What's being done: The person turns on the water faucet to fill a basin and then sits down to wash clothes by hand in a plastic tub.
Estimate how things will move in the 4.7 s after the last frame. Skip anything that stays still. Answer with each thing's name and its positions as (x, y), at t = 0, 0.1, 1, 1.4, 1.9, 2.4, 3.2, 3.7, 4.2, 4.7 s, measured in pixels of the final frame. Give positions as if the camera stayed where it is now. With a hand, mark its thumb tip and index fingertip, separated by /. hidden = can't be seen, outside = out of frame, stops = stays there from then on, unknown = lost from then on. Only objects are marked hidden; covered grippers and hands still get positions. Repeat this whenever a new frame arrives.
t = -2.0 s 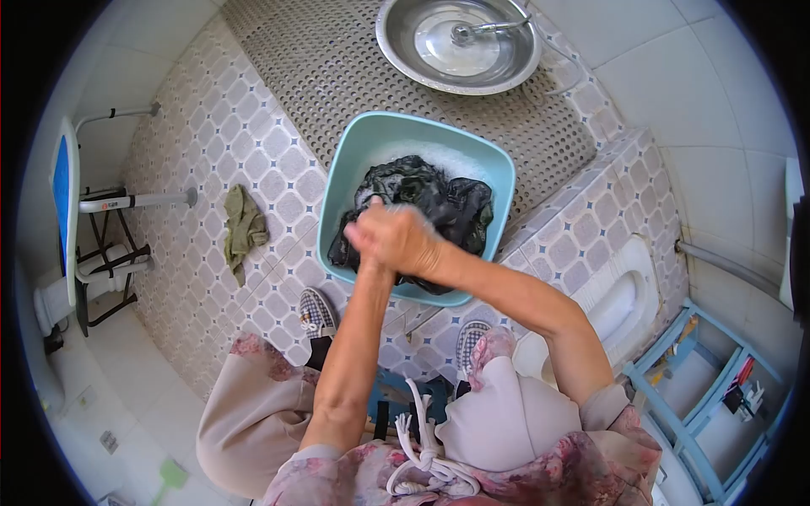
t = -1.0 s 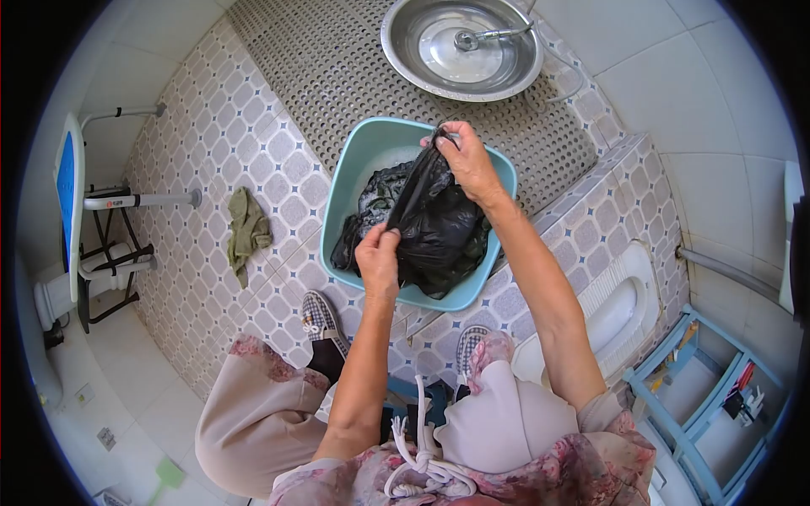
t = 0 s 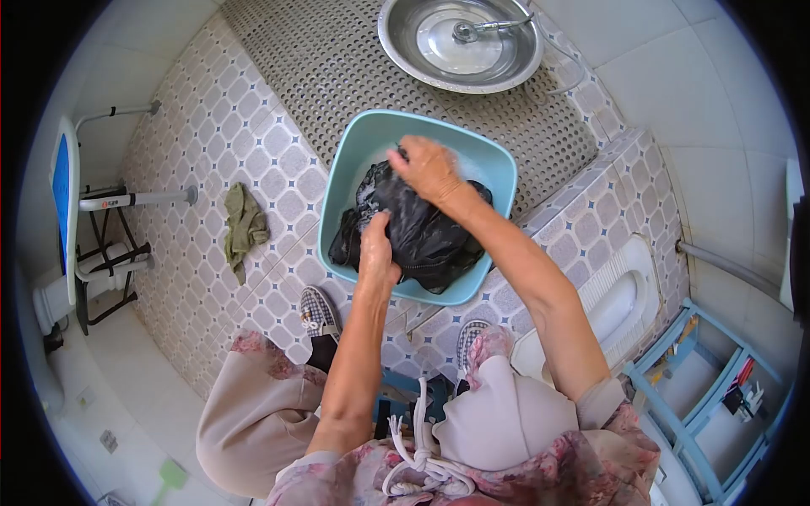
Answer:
black wet garment: (420, 228) (427, 226) (419, 206) (404, 218) (408, 215) (414, 208) (407, 218) (412, 215) (436, 219) (415, 235)
dark green wet garment: (354, 228) (354, 228) (370, 180) hidden hidden hidden hidden (347, 229) stops
left hand: (387, 204)/(400, 204) (400, 213)/(375, 197) (391, 215)/(394, 180) (407, 249)/(389, 195) (400, 166)/(387, 161) (421, 221)/(411, 210) (390, 224)/(383, 197) (407, 255)/(404, 227) (413, 254)/(379, 229) (384, 268)/(381, 258)
right hand: (391, 155)/(404, 149) (409, 165)/(419, 145) (446, 189)/(450, 157) (414, 232)/(412, 200) (421, 168)/(422, 166) (428, 157)/(430, 153) (409, 187)/(413, 187) (423, 161)/(422, 163) (485, 169)/(483, 193) (444, 227)/(429, 175)

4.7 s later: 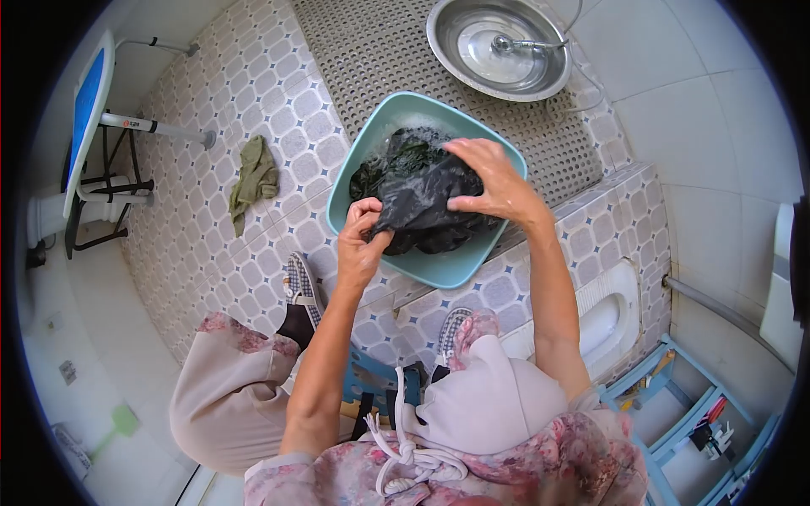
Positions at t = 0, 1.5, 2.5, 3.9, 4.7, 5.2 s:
black wet garment: (428, 205) (428, 215) (404, 207) (438, 216) (430, 220) (409, 203)
left hand: (391, 232)/(391, 222) (402, 187)/(418, 188) (361, 172)/(357, 161) (388, 177)/(406, 174) (424, 185)/(403, 161) (354, 169)/(364, 148)
right hand: (456, 202)/(452, 153) (410, 152)/(422, 165) (449, 202)/(455, 179) (392, 175)/(402, 178) (392, 161)/(396, 156) (469, 194)/(469, 172)

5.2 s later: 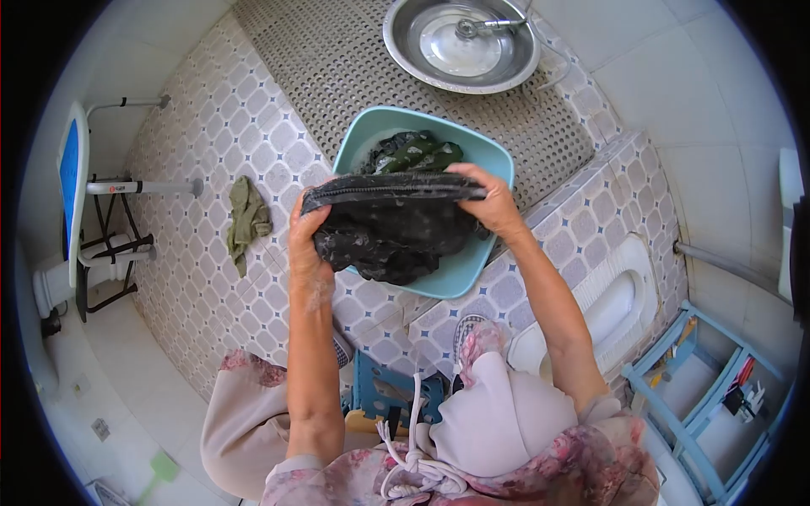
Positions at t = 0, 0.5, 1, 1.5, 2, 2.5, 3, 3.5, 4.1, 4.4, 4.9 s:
black wet garment: (392, 225) (419, 240) (414, 234) (431, 236) (418, 245) (406, 237) (404, 232) (422, 250) (416, 250) (412, 239) (395, 224)
left hand: (328, 204)/(334, 180) (357, 194)/(377, 187) (375, 204)/(393, 203) (364, 200)/(376, 199) (373, 204)/(387, 205) (386, 195)/(380, 193) (352, 199)/(353, 187) (362, 191)/(375, 192) (359, 193)/(375, 192) (393, 206)/(385, 200) (320, 180)/(321, 185)
right hand: (455, 202)/(451, 179) (354, 210)/(363, 208) (394, 158)/(408, 167) (349, 239)/(360, 232) (366, 184)/(378, 190) (376, 182)/(383, 179) (411, 187)/(405, 178) (368, 214)/(379, 209) (367, 201)/(382, 195) (378, 172)/(389, 160) (440, 204)/(438, 181)

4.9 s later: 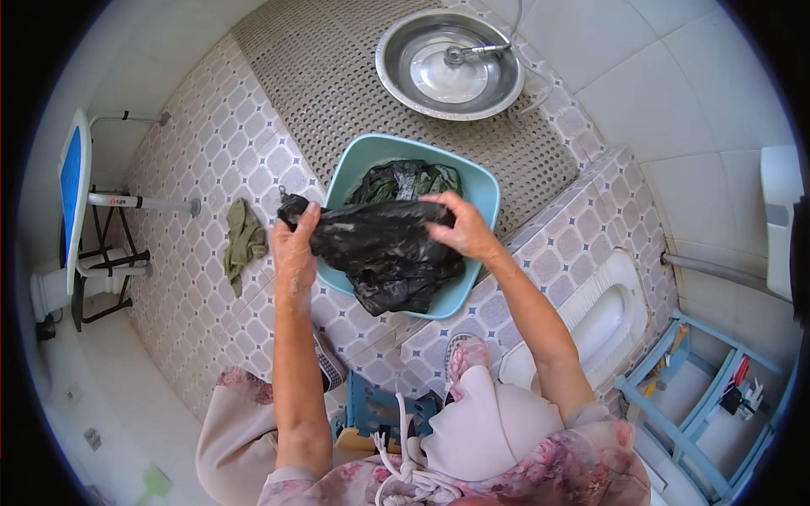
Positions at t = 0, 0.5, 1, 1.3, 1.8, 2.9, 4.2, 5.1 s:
black wet garment: (386, 247) (407, 272) (408, 264) (387, 257) (412, 245) (405, 267) (351, 255) (403, 267)
left hand: (316, 205)/(317, 209) (369, 208)/(385, 214) (364, 212)/(382, 210) (329, 208)/(318, 203) (393, 249)/(379, 228) (371, 231)/(388, 223) (248, 246)/(276, 215) (355, 220)/(367, 222)
right hand: (428, 227)/(427, 206) (372, 225)/(380, 222) (382, 207)/(394, 210) (406, 252)/(409, 218) (439, 203)/(446, 198) (374, 210)/(379, 215) (421, 248)/(422, 220) (357, 256)/(363, 252)

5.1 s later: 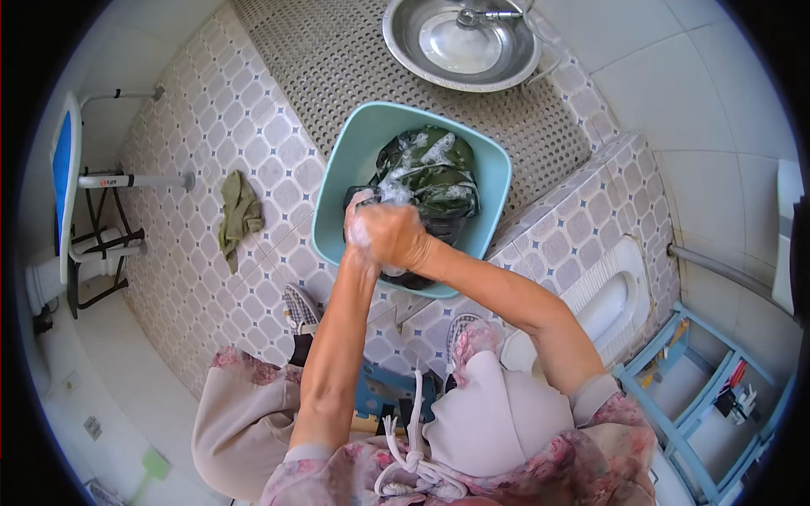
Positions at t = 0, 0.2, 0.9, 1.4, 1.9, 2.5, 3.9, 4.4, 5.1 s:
black wet garment: (408, 243) (400, 239) (422, 205) (404, 236) (404, 234) (406, 231) (393, 236) (399, 225) (412, 205)
left hand: (357, 192)/(369, 195) (350, 183)/(364, 181) (378, 211)/(379, 200) (361, 189)/(377, 183) (366, 192)/(382, 185) (360, 197)/(366, 188) (367, 213)/(376, 211) (343, 136)/(357, 149) (359, 204)/(360, 192)
right hand: (358, 231)/(365, 227) (385, 186)/(400, 179) (468, 132)/(469, 133) (372, 188)/(377, 184) (381, 180)/(389, 178) (401, 194)/(391, 184) (348, 234)/(361, 233) (393, 207)/(398, 180) (450, 200)/(466, 157)

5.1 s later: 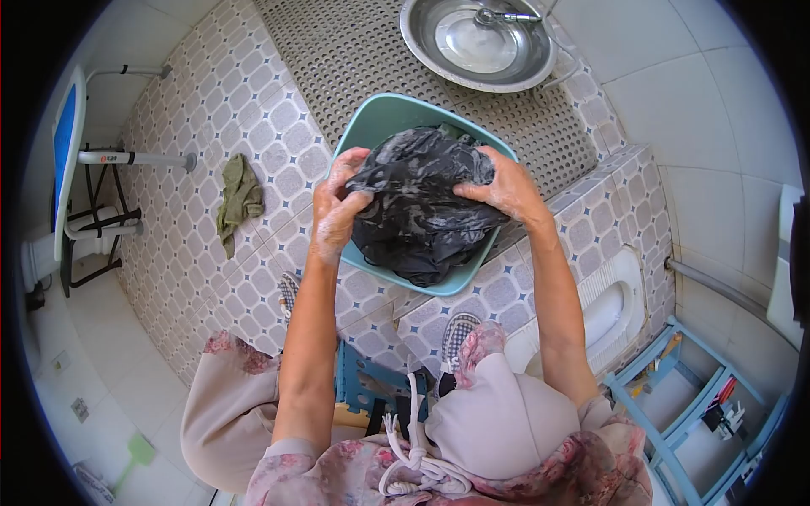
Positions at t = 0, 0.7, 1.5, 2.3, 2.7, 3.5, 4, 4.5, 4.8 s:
black wet garment: (420, 200) (406, 242) (414, 236) (425, 212) (430, 230) (427, 213) (461, 201) (433, 206) (429, 205)
left hand: (367, 195)/(368, 183) (371, 184)/(383, 182) (382, 155)/(385, 163) (360, 180)/(371, 171) (382, 182)/(391, 176) (366, 161)/(367, 157) (424, 231)/(413, 210) (353, 195)/(371, 192) (369, 187)/(382, 179)
right hand: (459, 198)/(477, 156) (366, 200)/(378, 199) (389, 196)/(390, 149) (470, 148)/(480, 134) (373, 168)/(389, 159) (388, 217)/(388, 174) (488, 156)/(491, 120) (353, 222)/(363, 215) (351, 227)/(362, 227)

